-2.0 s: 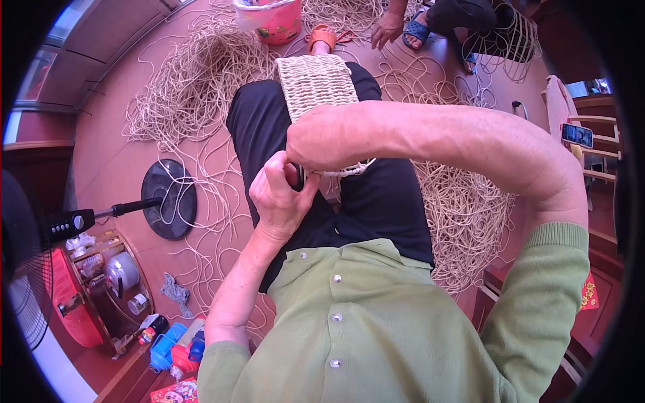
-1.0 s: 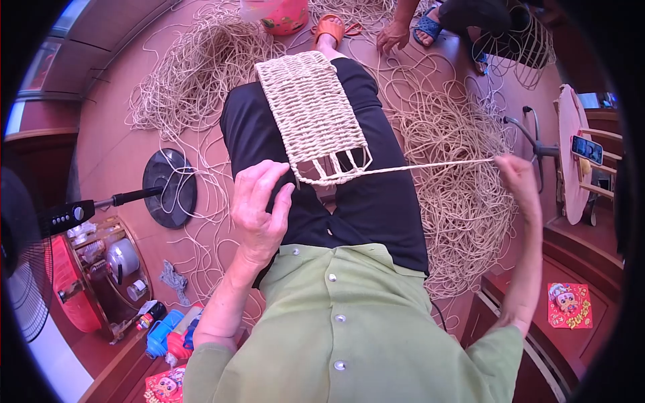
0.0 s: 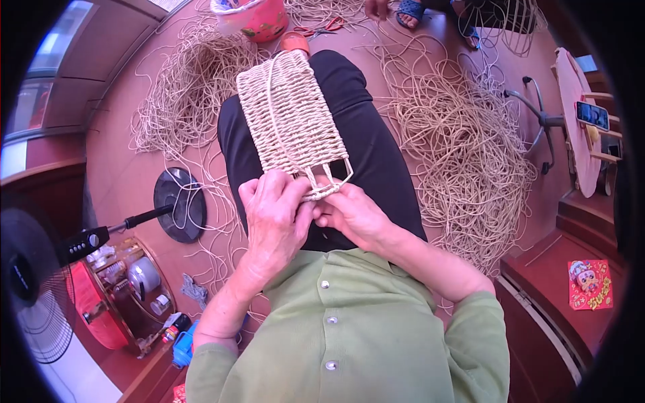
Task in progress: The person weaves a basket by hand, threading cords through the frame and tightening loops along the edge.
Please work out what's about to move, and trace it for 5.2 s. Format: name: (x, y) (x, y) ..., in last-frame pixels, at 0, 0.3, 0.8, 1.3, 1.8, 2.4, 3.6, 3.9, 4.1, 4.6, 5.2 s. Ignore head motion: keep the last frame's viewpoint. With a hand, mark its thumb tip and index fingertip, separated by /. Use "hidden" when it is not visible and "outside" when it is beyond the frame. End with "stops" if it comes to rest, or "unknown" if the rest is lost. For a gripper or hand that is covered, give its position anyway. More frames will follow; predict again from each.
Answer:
beige weaving cord: (271, 116) (265, 117) (265, 116) (419, 171) (371, 184) (331, 117) (374, 208) (346, 103) (342, 127) (341, 135) (364, 196)
left hand: (305, 203)/(306, 181) (302, 200)/(301, 180) (335, 188)/(334, 181) (328, 207)/(313, 179) (324, 200)/(321, 190) (331, 193)/(325, 184) (339, 194)/(334, 187) (337, 192)/(333, 183) (337, 192)/(334, 182) (339, 189)/(333, 185) (334, 205)/(328, 175)
right hand: (318, 192)/(303, 191) (319, 188)/(311, 180) (354, 203)/(342, 175) (506, 159)/(509, 138) (384, 188)/(390, 187) (341, 180)/(342, 165) (380, 214)/(386, 205) (334, 150)/(334, 143) (350, 166)/(355, 153) (343, 197)/(353, 190) (392, 200)/(392, 205)

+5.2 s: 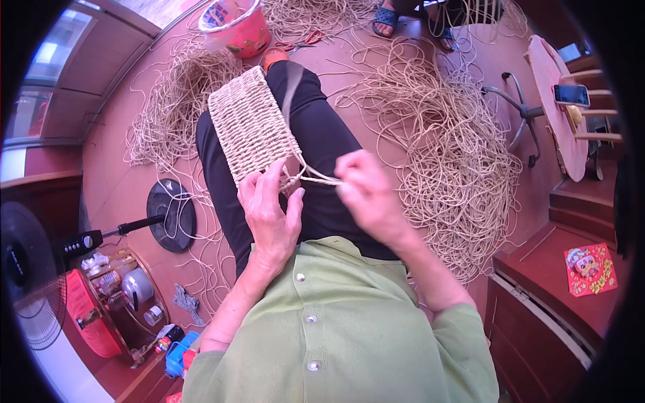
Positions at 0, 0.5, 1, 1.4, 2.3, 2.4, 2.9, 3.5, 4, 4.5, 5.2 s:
woven rope basket: (254, 128) (253, 125) (250, 126) (248, 133) (245, 132) (245, 132) (247, 131) (242, 132) (243, 132) (242, 124) (246, 129)
beige weaving cord: (321, 179) (301, 107) (340, 89) (289, 118) (301, 145) (299, 143) (293, 143) (215, 149) (247, 127) (257, 108) (269, 141)
left hand: (298, 193)/(287, 163) (301, 177)/(289, 162) (286, 160)/(278, 156) (278, 177)/(276, 146) (269, 175)/(242, 148) (278, 176)/(257, 138) (253, 202)/(260, 183) (150, 234)/(148, 205) (243, 200)/(244, 182) (239, 216)/(240, 184) (220, 207)/(221, 201)
right hand: (347, 182)/(349, 187) (243, 14)/(232, 39) (320, 184)/(307, 152) (301, 205)/(294, 177) (300, 195)/(290, 178) (299, 193)/(288, 178) (298, 193)/(295, 174) (268, 187)/(269, 185) (270, 194)/(262, 183) (257, 193)/(249, 185) (301, 197)/(288, 177)

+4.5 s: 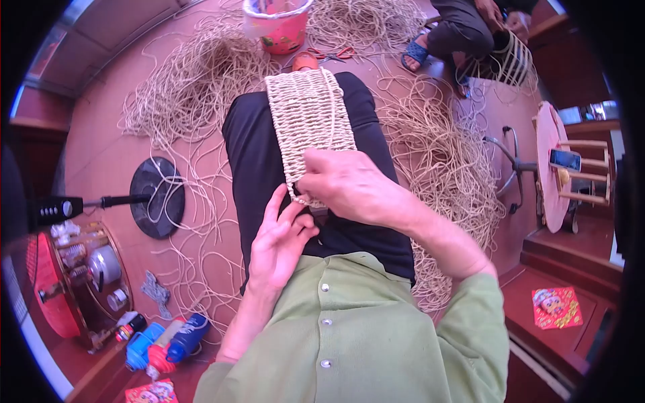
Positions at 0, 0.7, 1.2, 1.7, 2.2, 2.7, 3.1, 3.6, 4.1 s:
beige weaving cord: (333, 116) (335, 151) (339, 152) (284, 218) (273, 224) (289, 207) (247, 231) (295, 191) (290, 187)
left hand: (287, 220)/(284, 186) (267, 207)/(269, 200) (285, 206)/(279, 193) (250, 255)/(258, 242) (244, 239)/(225, 216) (278, 214)/(279, 208) (286, 231)/(294, 211) (288, 202)/(289, 195) (293, 195)/(299, 200)
right hand: (314, 200)/(306, 190) (350, 212)/(350, 192) (326, 211)/(325, 192) (350, 213)/(359, 184) (336, 215)/(343, 191) (306, 226)/(300, 218) (299, 217)/(292, 212) (300, 190)/(295, 186) (297, 204)/(291, 192)

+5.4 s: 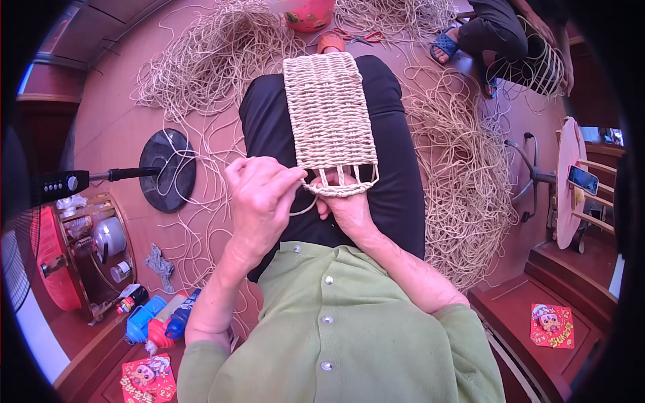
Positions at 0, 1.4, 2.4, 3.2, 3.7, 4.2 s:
woven rope basket: (330, 119) (340, 115) (341, 119) (338, 115) (337, 107) (346, 113)
beige weaving cord: (300, 212) (340, 182) (403, 188) (417, 134) (356, 184) (406, 190)
left hand: (294, 186)/(296, 176) (335, 183)/(340, 173) (340, 206)/(331, 183) (367, 195)/(370, 183) (343, 193)/(350, 183) (374, 195)/(374, 180)
right hand: (315, 182)/(312, 184) (343, 184)/(337, 177) (430, 185)/(407, 199) (403, 132)/(391, 129) (362, 185)/(369, 177) (414, 194)/(421, 194)

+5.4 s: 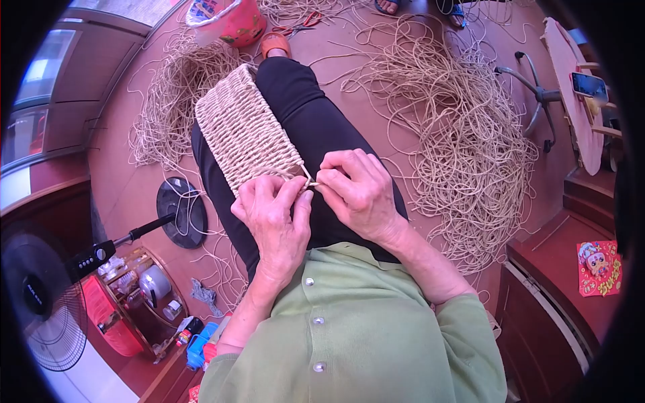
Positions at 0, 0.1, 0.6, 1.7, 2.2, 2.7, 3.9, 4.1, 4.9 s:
woven rope basket: (248, 134) (249, 134) (238, 130) (239, 146) (249, 135) (252, 131) (253, 130) (251, 130) (250, 138)
beige weaving cord: (315, 184) (321, 182) (285, 166) (287, 162) (296, 172) hidden hidden hidden hidden
left hand: (305, 193)/(301, 181) (304, 195)/(299, 181) (294, 194)/(285, 173) (269, 203)/(253, 183) (280, 195)/(279, 186) (284, 190)/(283, 179) (273, 196)/(274, 185) (272, 209)/(270, 201) (250, 212)/(236, 223)
right hand: (323, 187)/(332, 181) (331, 183)/(339, 175) (263, 154)/(265, 140) (314, 183)/(313, 176) (312, 199)/(320, 198) (308, 194)/(289, 182) (299, 192)/(287, 180) (298, 197)/(285, 185) (282, 203)/(267, 196)

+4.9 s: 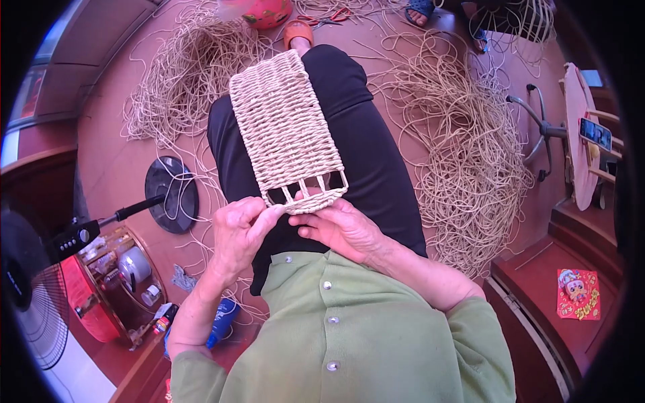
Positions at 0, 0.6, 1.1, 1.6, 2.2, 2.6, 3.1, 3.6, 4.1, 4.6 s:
beige weaving cord: hidden hidden (304, 195) (297, 191) (269, 221) (271, 214) (269, 211) (275, 214) (265, 213) hidden
left hand: (279, 212)/(260, 221) (292, 187)/(277, 193) (267, 203)/(265, 188) (275, 205)/(271, 197) (216, 245)/(203, 230) (260, 222)/(259, 216) (257, 216)/(256, 212) (264, 219)/(262, 221) (257, 216)/(251, 221) (277, 219)/(270, 201)
right hand: (315, 205)/(297, 195) (309, 202)/(299, 184) (299, 201)/(291, 194) (299, 195)/(285, 182) (318, 212)/(312, 180) (316, 211)/(312, 193) (308, 217)/(291, 194) (281, 222)/(276, 207) (268, 216)/(268, 208) (285, 218)/(283, 211)

